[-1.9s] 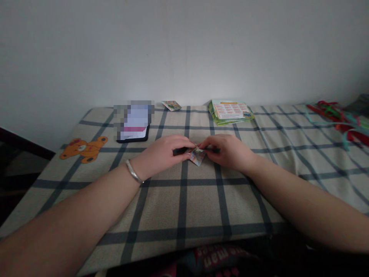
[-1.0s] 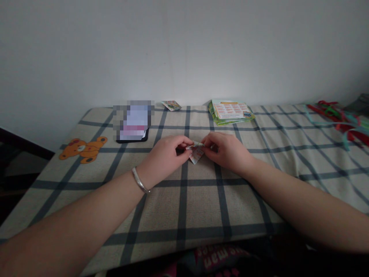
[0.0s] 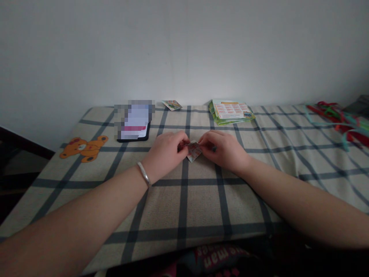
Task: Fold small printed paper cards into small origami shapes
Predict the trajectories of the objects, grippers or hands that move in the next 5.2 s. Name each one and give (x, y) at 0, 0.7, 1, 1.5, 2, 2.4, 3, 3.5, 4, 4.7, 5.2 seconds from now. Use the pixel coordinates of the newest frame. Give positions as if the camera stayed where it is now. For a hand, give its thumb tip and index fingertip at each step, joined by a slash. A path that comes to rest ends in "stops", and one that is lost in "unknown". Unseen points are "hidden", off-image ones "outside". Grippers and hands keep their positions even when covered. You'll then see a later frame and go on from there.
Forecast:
left hand: (186, 148)/(188, 147) (188, 148)/(189, 146) (189, 149)/(192, 145) (187, 150)/(191, 149) (185, 152)/(191, 150) (186, 152)/(192, 154) (187, 154)/(193, 155) (184, 153)/(193, 155) (183, 153)/(192, 155) (184, 156)/(187, 158) (183, 157)/(186, 157)
right hand: (203, 149)/(202, 148) (200, 148)/(201, 149) (204, 147)/(204, 148) (203, 152)/(200, 153) (203, 157)/(200, 159) (203, 157)/(201, 158) (205, 155)/(203, 157) (204, 156)/(199, 156) (199, 152)/(196, 146) (199, 154)/(196, 151) (199, 154)/(195, 150)

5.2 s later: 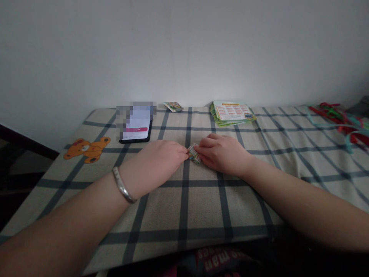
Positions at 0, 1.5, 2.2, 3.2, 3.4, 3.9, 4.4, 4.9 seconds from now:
small folded printed paper card: (194, 154) (196, 154) (196, 153) (203, 159) stops
left hand: (184, 159)/(187, 158) (189, 159)/(188, 158) (190, 157)/(185, 158) (194, 163)/(196, 164) (194, 166)/(200, 168) (190, 165)/(197, 167) (191, 161)/(195, 163) (197, 165)/(199, 162)
right hand: (200, 156)/(196, 152) (204, 156)/(202, 154) (201, 158)/(199, 156) (211, 158)/(211, 159) (212, 156)/(210, 158) (206, 153)/(209, 157) stops

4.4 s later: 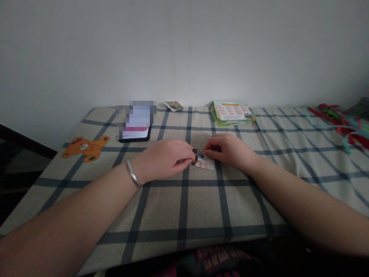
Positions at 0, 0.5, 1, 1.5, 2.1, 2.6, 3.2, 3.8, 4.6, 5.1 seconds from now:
left hand: (191, 161)/(195, 162) (197, 164)/(199, 161) (199, 164)/(197, 164) (198, 161)/(200, 160) (199, 161)/(202, 157) (199, 160)/(201, 156) (199, 162)/(202, 160) (194, 169)/(203, 163) (194, 168)/(201, 165) (189, 165)/(200, 165)
right hand: (205, 152)/(207, 154) (206, 152)/(208, 154) (208, 154)/(208, 155) (210, 151)/(210, 153) (208, 149)/(209, 152) (208, 150)/(210, 152) (208, 151)/(210, 151) (209, 155)/(206, 157) (213, 160)/(209, 161) (214, 158)/(211, 161)

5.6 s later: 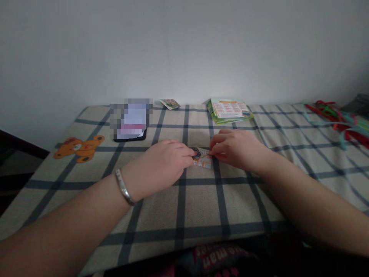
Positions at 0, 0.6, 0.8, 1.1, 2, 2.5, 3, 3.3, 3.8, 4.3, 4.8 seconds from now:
small folded printed paper card: (202, 158) (202, 158) (202, 158) (202, 158) (197, 159) (195, 157) (197, 150) (198, 150) (198, 149) (198, 150) (194, 157)
left hand: (186, 164)/(194, 165) (186, 165)/(195, 164) (188, 164)/(194, 162) (192, 164)/(193, 160) (194, 154)/(195, 144) (190, 150)/(196, 144) (191, 149)/(194, 148) (192, 150)/(193, 151) (191, 148)/(192, 150) (184, 149)/(190, 150) (185, 153)/(190, 156)
right hand: (215, 154)/(213, 158) (216, 153)/(221, 159) (216, 153)/(216, 154) (209, 154)/(211, 151) (204, 156)/(205, 154) (204, 152)/(205, 151) (206, 150)/(207, 153) (205, 152)/(207, 154) (206, 151)/(207, 151) (208, 153)/(205, 150) (204, 163)/(198, 161)

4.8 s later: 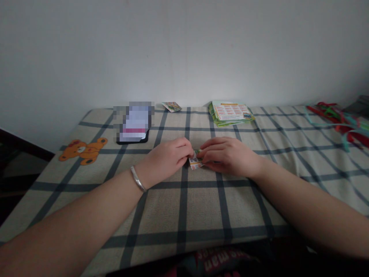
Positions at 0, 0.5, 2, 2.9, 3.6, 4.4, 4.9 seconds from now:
left hand: (187, 156)/(192, 158) (190, 158)/(192, 158) (194, 165)/(191, 167) (197, 164)/(191, 168) (196, 161)/(190, 166) (198, 165)/(199, 164) (194, 163)/(195, 163)

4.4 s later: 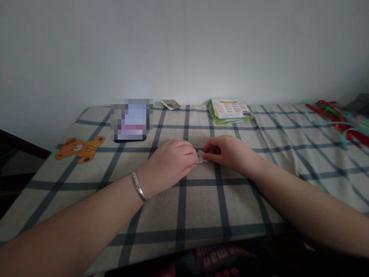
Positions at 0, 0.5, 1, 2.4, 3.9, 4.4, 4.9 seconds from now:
left hand: (197, 164)/(198, 163) (193, 161)/(194, 161) (189, 162)/(192, 164) (180, 168)/(189, 164) (191, 161)/(192, 158) (192, 156)/(193, 154) (192, 156)/(193, 154)
right hand: (206, 156)/(206, 155) (206, 161)/(204, 162) (205, 163)/(203, 165) (215, 162)/(209, 166) (204, 160)/(200, 157) (206, 159)/(201, 155) (207, 157)/(201, 155)

